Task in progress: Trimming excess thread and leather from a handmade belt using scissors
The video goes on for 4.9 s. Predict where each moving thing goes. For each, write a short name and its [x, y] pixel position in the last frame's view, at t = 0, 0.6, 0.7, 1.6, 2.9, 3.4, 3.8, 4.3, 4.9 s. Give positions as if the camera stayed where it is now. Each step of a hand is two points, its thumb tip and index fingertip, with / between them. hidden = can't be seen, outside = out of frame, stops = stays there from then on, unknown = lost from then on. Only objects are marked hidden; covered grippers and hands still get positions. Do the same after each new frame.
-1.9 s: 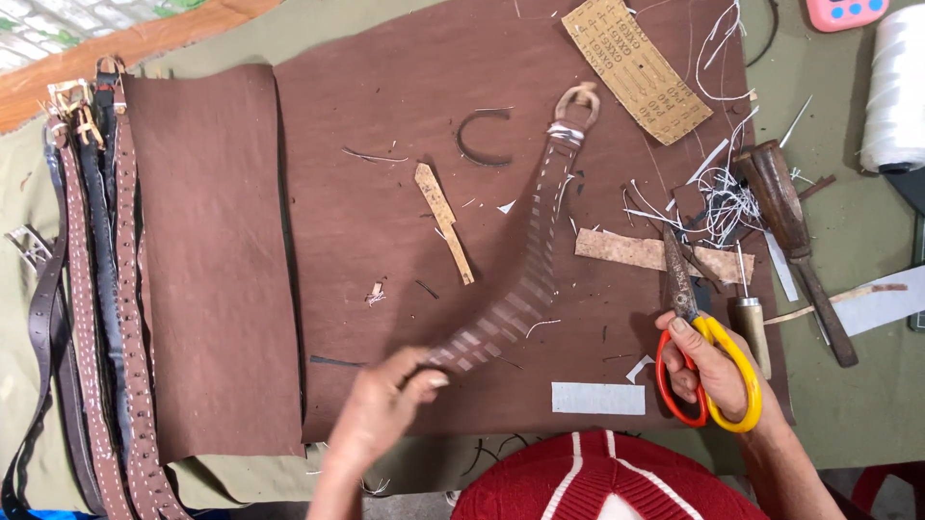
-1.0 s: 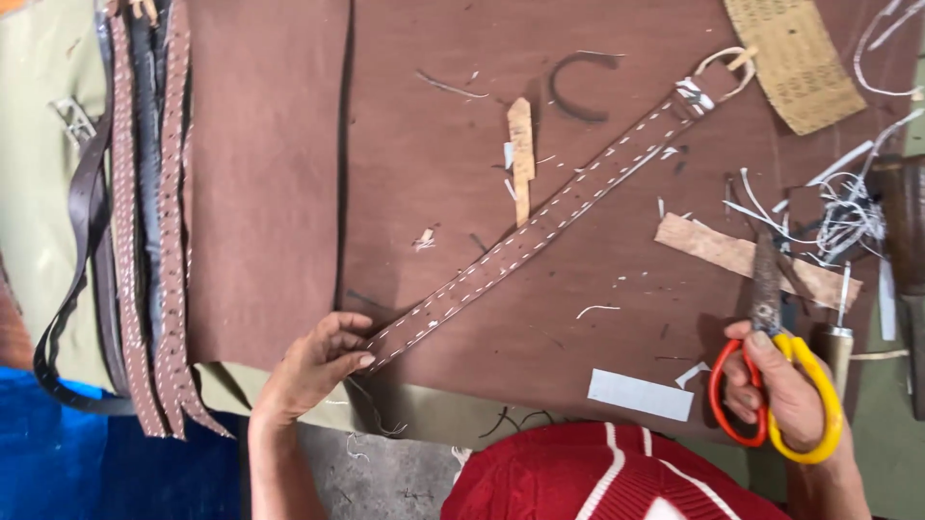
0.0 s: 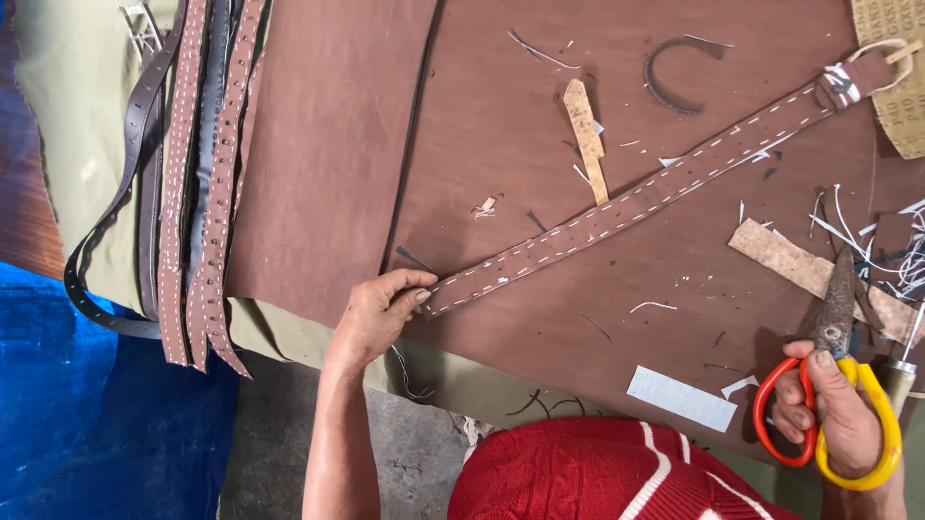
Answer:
brown leather belt with white stitching: [650, 195] [615, 204] [612, 207] [617, 218] [604, 222] stops
scissors with red and yellow handles: [831, 364] [820, 369] [814, 370] [798, 368] [778, 323] [805, 313] [803, 305] [786, 292] [787, 305]
left hand: [421, 295]/[434, 282] [603, 197]/[602, 188] [667, 179]/[674, 171] [722, 193]/[730, 182] [720, 196]/[734, 191] [722, 183]/[723, 193] [724, 180]/[720, 196] [723, 160]/[703, 181] [724, 165]/[707, 183]
right hand: [814, 355]/[783, 350] [804, 362]/[778, 354] [802, 361]/[773, 354] [797, 367]/[754, 347] [779, 330]/[733, 318] [767, 333]/[785, 319] [781, 313]/[752, 310] [805, 297]/[730, 303] [780, 311]/[742, 309]

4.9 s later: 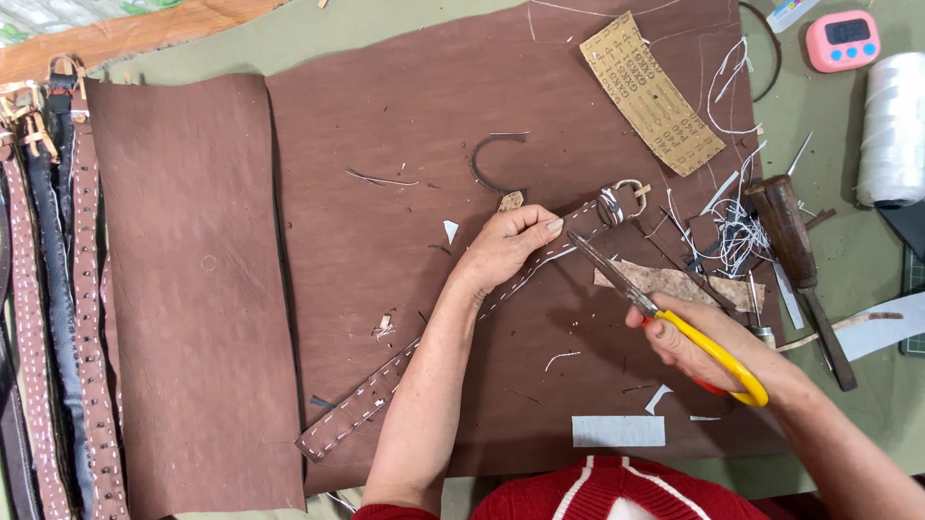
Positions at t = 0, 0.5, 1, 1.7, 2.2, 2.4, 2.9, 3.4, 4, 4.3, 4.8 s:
brown leather belt with white stitching: [486, 305] [489, 299] [487, 299] [492, 305] [491, 306] [491, 307] [492, 307] [498, 304] stops
scissors with red and yellow handles: [656, 315] [669, 308] [643, 309] [635, 318] [639, 323] [637, 323] [635, 321] [647, 318] [651, 325] [674, 319] [654, 321]
left hand: [558, 224]/[553, 241] [562, 229]/[558, 245] [555, 218]/[559, 230] [555, 220]/[565, 230] [555, 222]/[564, 234] [555, 222]/[564, 235] [557, 221]/[565, 232] [566, 221]/[575, 225] [569, 223]/[579, 214] [570, 226]/[584, 224] [570, 226]/[580, 226]
right hand: [652, 325]/[629, 327] [642, 323]/[652, 328] [665, 271]/[644, 358] [650, 308]/[609, 337] [636, 316]/[613, 340] [632, 325]/[615, 343] [626, 325]/[609, 340] [648, 311]/[617, 316] [638, 360]/[646, 307] [671, 345]/[656, 295] [653, 347]/[643, 302]

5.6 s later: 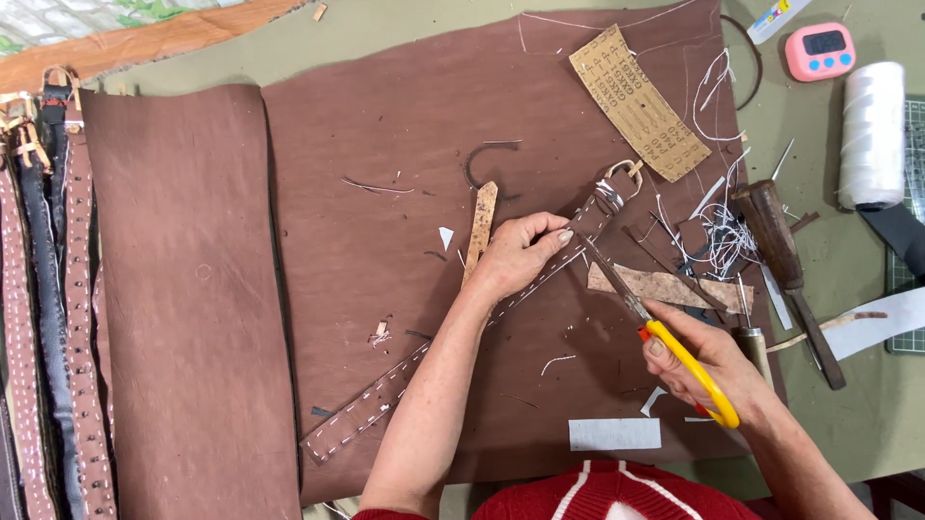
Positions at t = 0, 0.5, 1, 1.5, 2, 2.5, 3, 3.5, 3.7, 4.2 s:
brown leather belt with white stitching: [496, 312] [497, 313] [494, 308] [477, 307] [478, 307] [475, 309] [480, 314] [489, 314] stops
scissors with red and yellow handles: [649, 325] [657, 322] [657, 311] [644, 311] [653, 308] [644, 316] [649, 320] [691, 319] [665, 343] [649, 341]
left hand: [566, 233]/[575, 236] [566, 235]/[575, 238] [565, 234]/[575, 236] [564, 235]/[575, 227] [563, 235]/[571, 230] [567, 241]/[574, 233] [563, 245]/[577, 226] [560, 248]/[575, 227] [545, 266]/[582, 230] [548, 254]/[573, 231]
right hand: [651, 347]/[641, 304] [652, 351]/[640, 299] [672, 341]/[655, 275] [665, 302]/[647, 341] [634, 329]/[639, 292] [634, 342]/[637, 280] [644, 321]/[647, 362] [694, 339]/[685, 332] [669, 366]/[649, 326] [647, 361]/[628, 328]

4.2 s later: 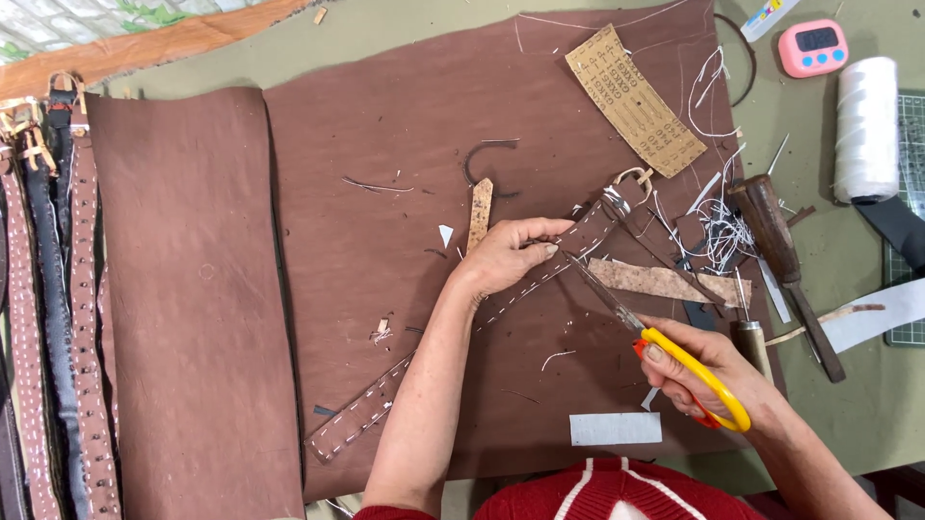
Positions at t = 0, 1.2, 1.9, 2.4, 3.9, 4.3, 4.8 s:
brown leather belt with white stitching: [487, 311] [494, 309] [492, 308] [491, 305] [488, 293] stops
scissors with red and yellow handles: [647, 335] [646, 316] [638, 314] [623, 318] [626, 299] [631, 310] [618, 308]
left hand: [546, 250]/[571, 227] [553, 249]/[573, 232] [553, 243]/[568, 228] [553, 251]/[561, 224] [532, 227]/[536, 227] [525, 241]/[542, 220] [527, 243]/[545, 220]
right hand: [646, 354]/[627, 322] [667, 302]/[640, 336] [659, 304]/[650, 363] [631, 343]/[622, 287] [631, 323]/[626, 274] [634, 340]/[623, 291] [628, 334]/[609, 290]

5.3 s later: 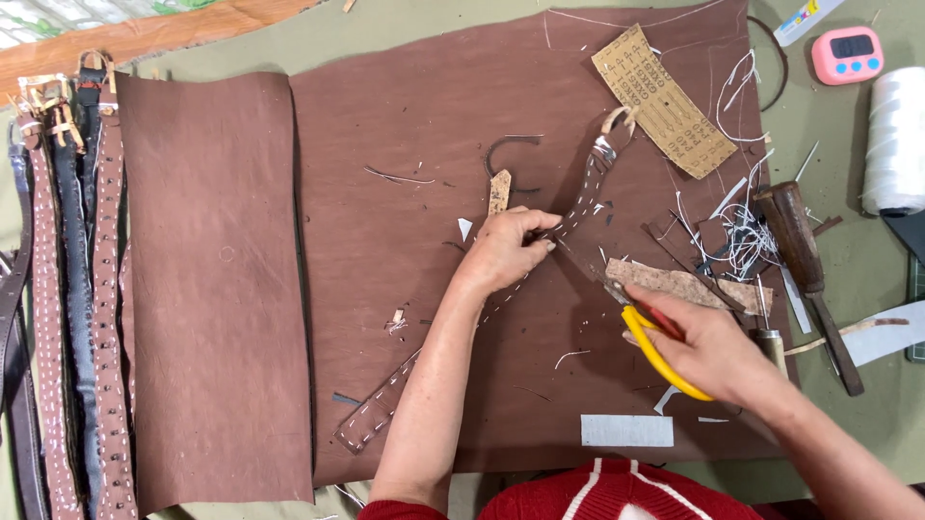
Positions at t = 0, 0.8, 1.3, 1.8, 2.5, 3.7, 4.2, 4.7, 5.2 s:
brown leather belt with white stitching: [496, 299] [502, 292] [501, 290] [501, 291] [508, 284] stops
scissors with red and yellow handles: [632, 308] [624, 296] [626, 297] [630, 296] [662, 289] [643, 303] [632, 288] [634, 292] [633, 285]
right hand: [649, 336]/[627, 286] [629, 319]/[615, 276] [629, 311]/[616, 307] [641, 291]/[620, 338] [667, 308]/[650, 293] [647, 331]/[635, 284] [640, 326]/[632, 269] [641, 310]/[621, 284] [652, 289]/[625, 300]

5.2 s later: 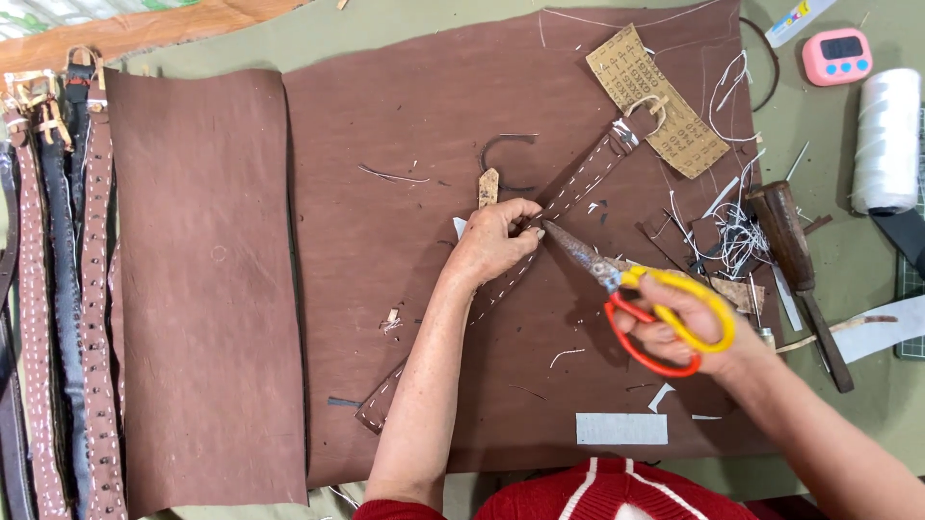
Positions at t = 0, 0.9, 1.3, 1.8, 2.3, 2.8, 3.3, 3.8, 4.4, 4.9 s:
scissors with red and yellow handles: [624, 285] [613, 295] [620, 288] [615, 290] [618, 295] [619, 294] [650, 316] [629, 327] [620, 322] [618, 318]
left hand: [536, 237]/[543, 218] [535, 239]/[544, 222] [538, 238]/[544, 221] [537, 239]/[543, 223] [534, 244]/[542, 228] [537, 240]/[544, 220] [545, 254]/[552, 218] [528, 265]/[526, 252] [522, 262]/[539, 255] [527, 256]/[537, 248]
right hand: [643, 289]/[616, 300] [621, 313]/[602, 276] [635, 293]/[613, 292] [625, 315]/[609, 270] [624, 316]/[602, 268] [639, 303]/[610, 315] [652, 345]/[643, 296] [632, 357]/[621, 307] [622, 350]/[610, 302] [628, 345]/[617, 294]

